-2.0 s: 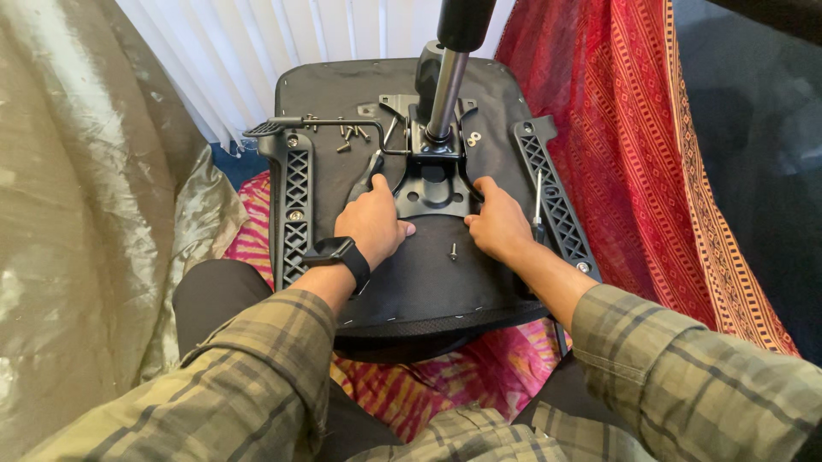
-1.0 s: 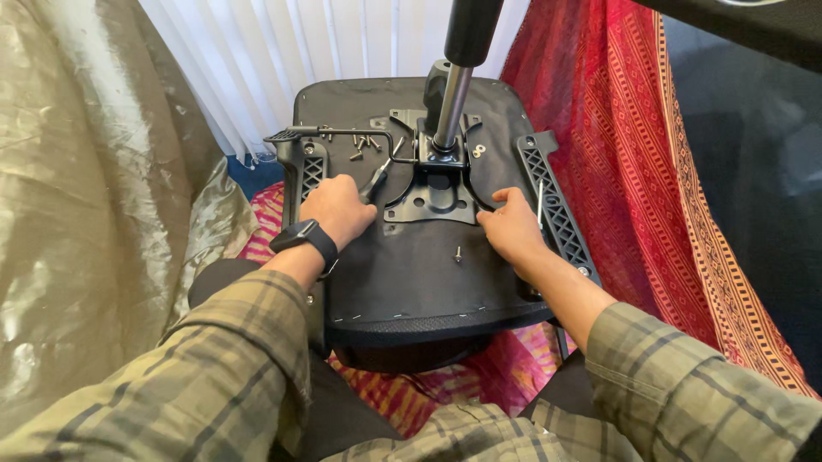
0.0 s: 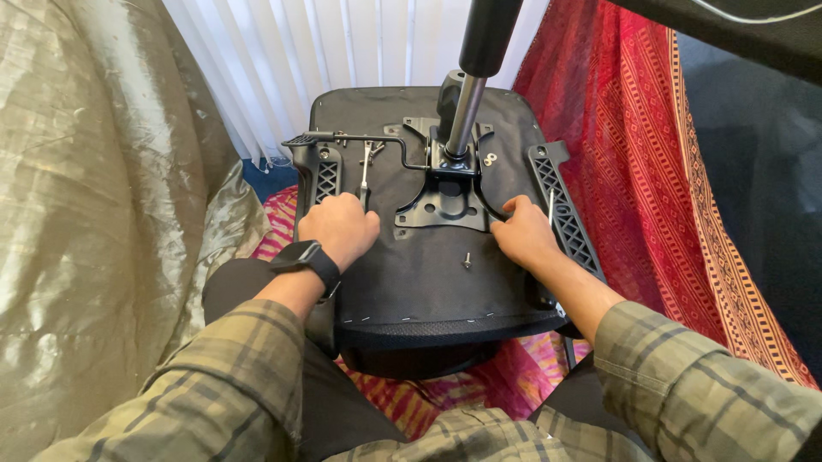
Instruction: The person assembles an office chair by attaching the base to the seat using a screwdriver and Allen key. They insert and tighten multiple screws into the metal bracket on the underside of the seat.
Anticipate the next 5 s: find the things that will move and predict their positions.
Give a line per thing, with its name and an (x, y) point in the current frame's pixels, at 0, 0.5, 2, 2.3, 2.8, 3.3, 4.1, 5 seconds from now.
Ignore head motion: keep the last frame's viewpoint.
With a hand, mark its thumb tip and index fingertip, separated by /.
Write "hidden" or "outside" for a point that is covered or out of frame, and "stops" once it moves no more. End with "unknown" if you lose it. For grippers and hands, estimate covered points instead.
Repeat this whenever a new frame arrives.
black-handled flathead screwdriver: (365, 191) (364, 225) (363, 249) stops
left hand: (367, 213)/(350, 219) (370, 250)/(352, 261) (434, 230)/(416, 197) (432, 228)/(414, 200) (430, 230)/(414, 201) (431, 228)/(412, 201) (291, 128)/(286, 139) (272, 153)/(271, 166)
right hand: (499, 225)/(511, 206) (495, 226)/(507, 206) (497, 211)/(499, 205) (496, 210)/(499, 205) (495, 216)/(498, 213) (482, 191)/(493, 184) (455, 41)/(458, 75) (446, 43)/(446, 75)

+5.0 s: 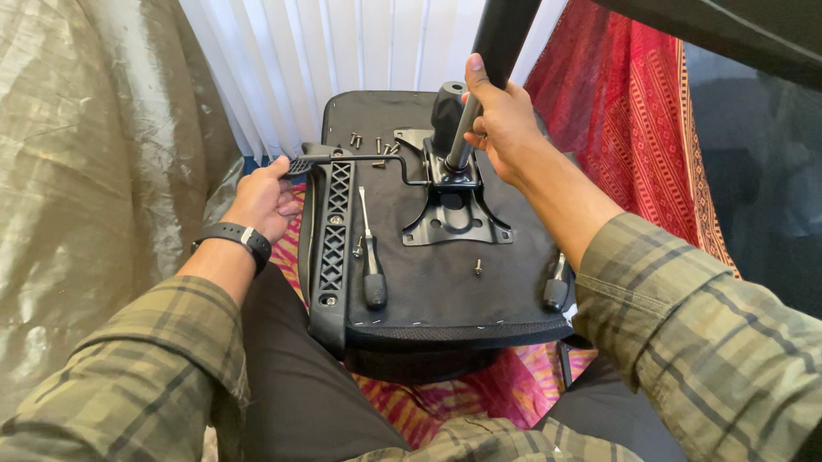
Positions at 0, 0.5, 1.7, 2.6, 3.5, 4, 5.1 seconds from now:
black-handled screwdriver: (559, 275) (559, 275) (559, 275) (559, 275) (559, 275) (559, 275) (588, 276)
left hand: (284, 157)/(282, 170) (287, 157)/(287, 170) (410, 222)/(418, 220) (403, 223)/(407, 221) (407, 231)/(410, 226) (407, 231)/(411, 223) (380, 220)/(369, 216)
right hand: (474, 60)/(469, 90) (478, 73)/(471, 99) (521, 228)/(518, 223) (517, 233)/(515, 219) (514, 225)/(515, 223) (512, 225)/(513, 224) (559, 216)/(567, 205)

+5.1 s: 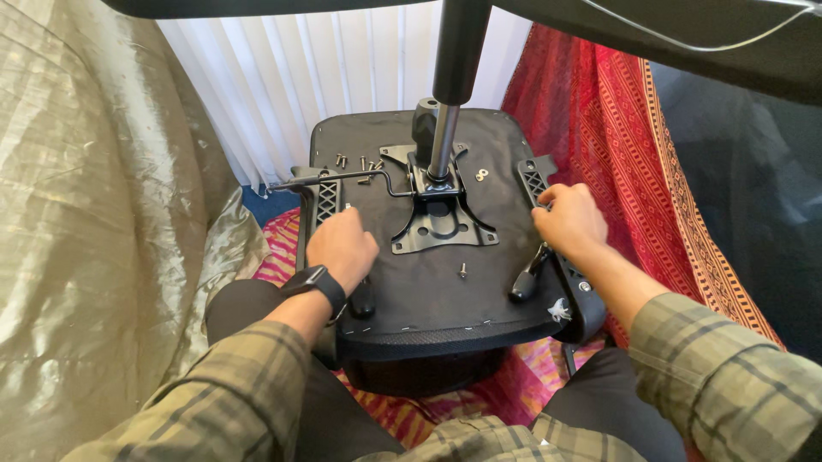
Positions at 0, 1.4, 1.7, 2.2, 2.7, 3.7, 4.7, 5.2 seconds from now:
black-handled flathead screwdriver: (361, 290) (361, 290) (361, 290) (361, 290) (361, 290) (361, 290) (361, 290) (382, 233)
black-handled screwdriver: (537, 263) (522, 253) (516, 248) stops
small metal screw: hidden hidden (385, 246) (408, 245) (413, 244) (404, 241) hidden hidden
left hand: (363, 232)/(354, 229) (365, 236)/(371, 241) (388, 245)/(400, 233) (403, 247)/(405, 241) (402, 243)/(411, 238) (393, 240)/(398, 234) (370, 242)/(377, 238) (367, 237)/(374, 234)
right hand: (535, 213)/(544, 202) (530, 212)/(550, 192) (468, 227)/(452, 219) (424, 227)/(419, 222) (423, 241)/(415, 231) (465, 237)/(458, 229) (408, 277)/(408, 256) (361, 281)/(375, 288)

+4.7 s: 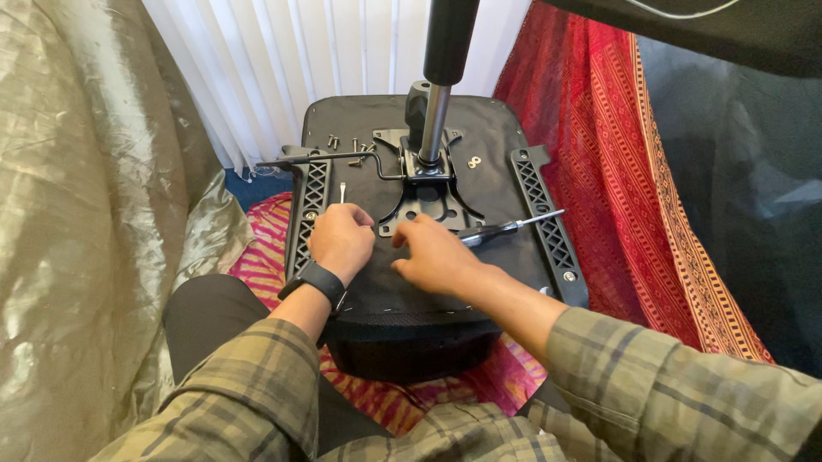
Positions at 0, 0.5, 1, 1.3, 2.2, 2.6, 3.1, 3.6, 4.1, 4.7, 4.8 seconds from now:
black-handled flathead screwdriver: (343, 195) (375, 217) (386, 231) (442, 213) (444, 205) (442, 199) (426, 194) (415, 187) (400, 189) (393, 180) (394, 179)
small metal screw: hidden hidden (372, 205) (377, 211) (386, 225) stops
left hand: (360, 228)/(368, 224) (357, 224)/(365, 221) (367, 204)/(372, 199) (373, 211)/(376, 205) (378, 218)/(385, 219) (378, 224)/(386, 222) (385, 222)/(390, 220) (382, 220)/(389, 220) (378, 225)/(387, 222) (390, 231)/(388, 220) (390, 232)/(389, 220)
right hand: (398, 265)/(400, 244) (351, 268)/(364, 275) (380, 254)/(381, 256) (444, 237)/(442, 240) (475, 212)/(471, 197) (463, 206)/(474, 181) (443, 189)/(437, 166) (433, 181)/(426, 156) (388, 168)/(410, 141) (379, 154)/(388, 121) (373, 149)/(387, 115)

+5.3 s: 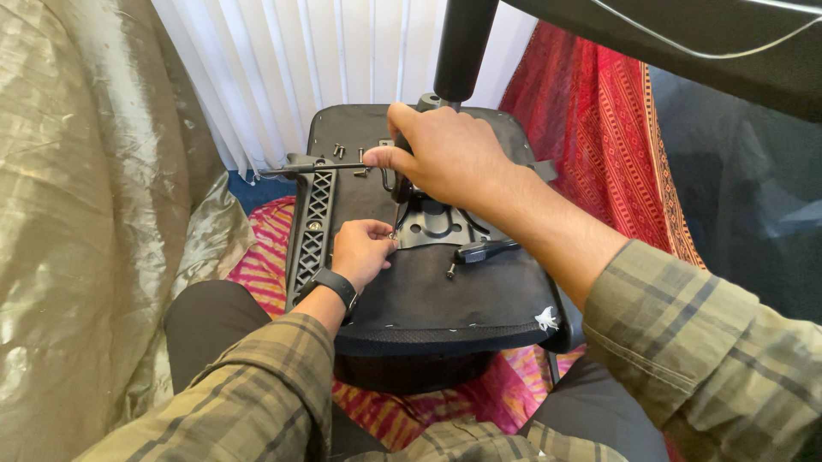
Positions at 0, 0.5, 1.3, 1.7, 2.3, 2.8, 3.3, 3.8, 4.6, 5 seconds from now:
right hand: (377, 158)/(409, 141) (385, 161)/(402, 136) (382, 149)/(408, 130) (390, 150)/(410, 128) (383, 157)/(412, 139) (384, 156)/(417, 126) (393, 156)/(410, 128) (392, 149)/(412, 129) (386, 141)/(405, 135) (385, 149)/(411, 138)

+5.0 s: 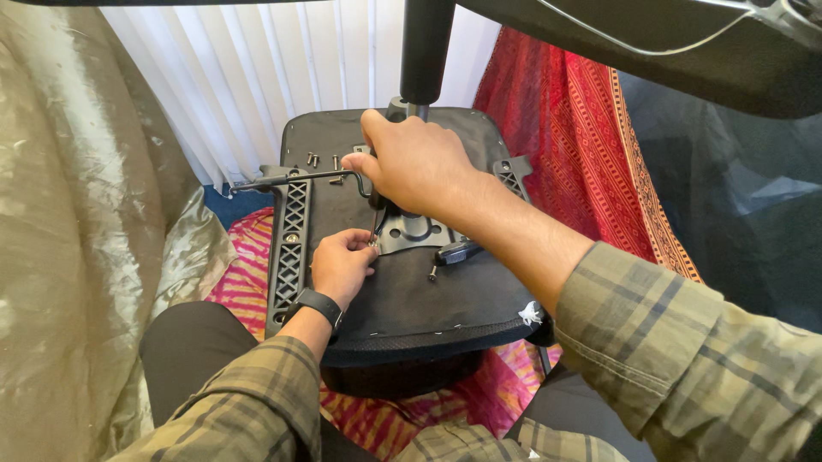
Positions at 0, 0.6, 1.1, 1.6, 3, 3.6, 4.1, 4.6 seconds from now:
right hand: (354, 159)/(382, 146) (369, 157)/(383, 138) (385, 157)/(394, 142) (377, 167)/(388, 136) (358, 161)/(384, 141) (366, 167)/(384, 146) (359, 173)/(383, 159) (354, 170)/(358, 144)

